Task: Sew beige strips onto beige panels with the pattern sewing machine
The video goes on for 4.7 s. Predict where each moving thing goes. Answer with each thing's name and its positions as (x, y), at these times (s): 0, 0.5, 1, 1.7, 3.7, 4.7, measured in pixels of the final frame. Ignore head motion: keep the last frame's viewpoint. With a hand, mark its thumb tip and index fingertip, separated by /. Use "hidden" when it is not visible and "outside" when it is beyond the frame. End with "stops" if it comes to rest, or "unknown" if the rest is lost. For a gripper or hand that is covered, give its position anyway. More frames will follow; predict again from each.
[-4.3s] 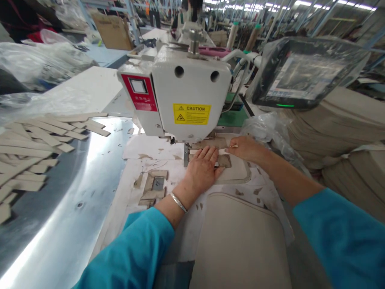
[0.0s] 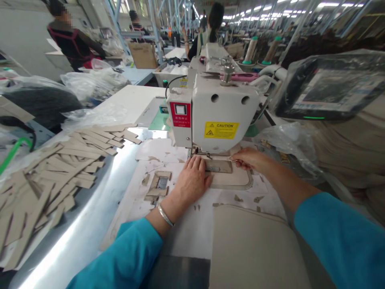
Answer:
beige panel: (221, 168) (240, 168) (240, 170) (281, 172) hidden hidden
beige strip: (217, 158) (232, 159) (231, 160) (272, 166) hidden hidden
small metal buckle: (233, 157) (251, 160) (252, 161) (293, 158) hidden hidden
beige panel: (256, 249) (256, 249) (256, 249) (285, 272) (255, 175) (244, 169)
left hand: (210, 176)/(206, 163) (223, 182)/(222, 169) (250, 228)/(244, 202) (244, 225)/(248, 223) (249, 223)/(244, 201) (238, 214)/(231, 187)
right hand: (231, 159)/(234, 162) (248, 160)/(252, 163) (250, 162)/(253, 164) (289, 160)/(294, 163) unknown

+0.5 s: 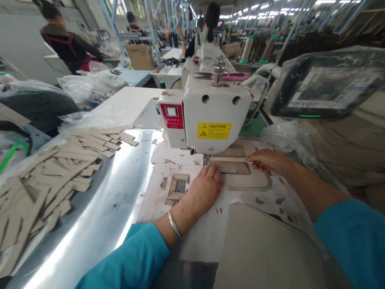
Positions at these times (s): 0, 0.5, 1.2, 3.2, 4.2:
beige panel: (236, 169) (237, 171) (277, 172) hidden hidden
beige strip: (229, 159) (228, 161) (268, 166) hidden hidden
small metal buckle: (248, 160) (248, 161) (289, 157) hidden hidden
beige panel: (268, 250) (268, 250) (279, 275) (250, 176) (240, 170)
left hand: (219, 183)/(219, 170) (246, 229)/(241, 203) (240, 226)/(245, 224) (245, 225)/(241, 202) (235, 215)/(228, 188)
right hand: (245, 161)/(249, 163) (247, 162)/(250, 164) (285, 160)/(290, 163) unknown

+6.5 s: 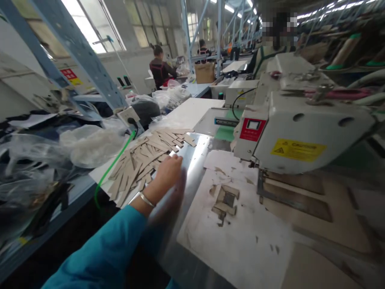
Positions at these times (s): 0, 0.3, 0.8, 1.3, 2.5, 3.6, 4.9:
beige strip: (174, 156) (195, 164) (241, 181) (310, 212) (330, 221) (310, 192) (311, 192)
small metal buckle: hidden (379, 211) (349, 213) (334, 224) (347, 226) (326, 193) (343, 197)

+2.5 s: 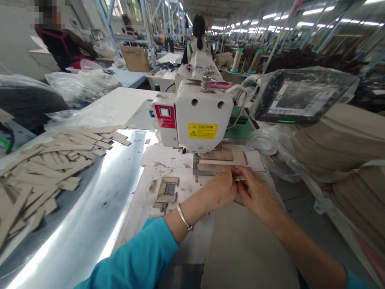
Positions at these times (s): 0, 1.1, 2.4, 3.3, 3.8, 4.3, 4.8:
beige strip: (232, 178) (225, 163) stops
small metal buckle: (239, 178) (232, 160) (240, 160) (238, 160) (236, 159) (237, 161) (241, 159)
left hand: (231, 182)/(235, 178) (230, 178)/(220, 160) (228, 177)/(222, 161) stops
right hand: (239, 182)/(234, 168) (227, 159)/(233, 165) (230, 164)/(236, 167) (235, 161)/(238, 160) (234, 160)/(238, 159) (235, 161)/(238, 161) (232, 164)/(238, 163)

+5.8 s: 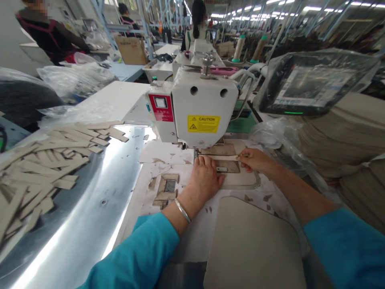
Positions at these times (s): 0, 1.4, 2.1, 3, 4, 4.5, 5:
beige panel: (229, 168) (198, 167) (207, 162) (227, 162) (343, 214) (365, 232) outside
beige strip: (221, 157) (195, 156) (203, 154) (218, 154) (339, 207) (361, 225) hidden
small metal buckle: (240, 157) (211, 155) (219, 152) (238, 153) outside outside hidden
beige panel: (254, 245) (254, 245) (254, 245) (254, 245) (268, 278) (278, 277) (277, 270)
left hand: (224, 174)/(211, 161) (189, 173)/(184, 164) (197, 171)/(193, 158) (213, 188)/(213, 179) (227, 221)/(235, 226) (230, 219)/(233, 222) (233, 219)/(233, 217)
right hand: (236, 158)/(239, 159) (210, 157)/(212, 159) (217, 154)/(219, 156) (235, 155)/(238, 156) (372, 205)/(378, 210) outside outside

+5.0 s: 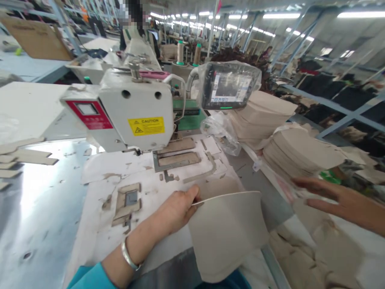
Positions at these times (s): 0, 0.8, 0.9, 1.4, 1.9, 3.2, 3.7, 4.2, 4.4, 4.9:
beige panel: (227, 229) (199, 163) (189, 161) (185, 157) (183, 159) stops
beige strip: hidden hidden hidden hidden hidden hidden outside (111, 177) (169, 173) (154, 188)
small metal buckle: hidden hidden hidden hidden hidden hidden hidden (210, 156) (197, 168) (191, 166)
left hand: (198, 206)/(197, 204) (197, 208)/(193, 186) (194, 205)/(186, 182) (193, 201)/(182, 179) (192, 196)/(185, 180) (189, 204)/(182, 192) outside (107, 184)/(106, 181) (168, 178)/(169, 176) (181, 174)/(185, 172)
right hand: (303, 204)/(295, 186) (212, 151)/(211, 155) (203, 148)/(202, 150) (200, 148)/(200, 141) (210, 181)/(206, 173) unknown

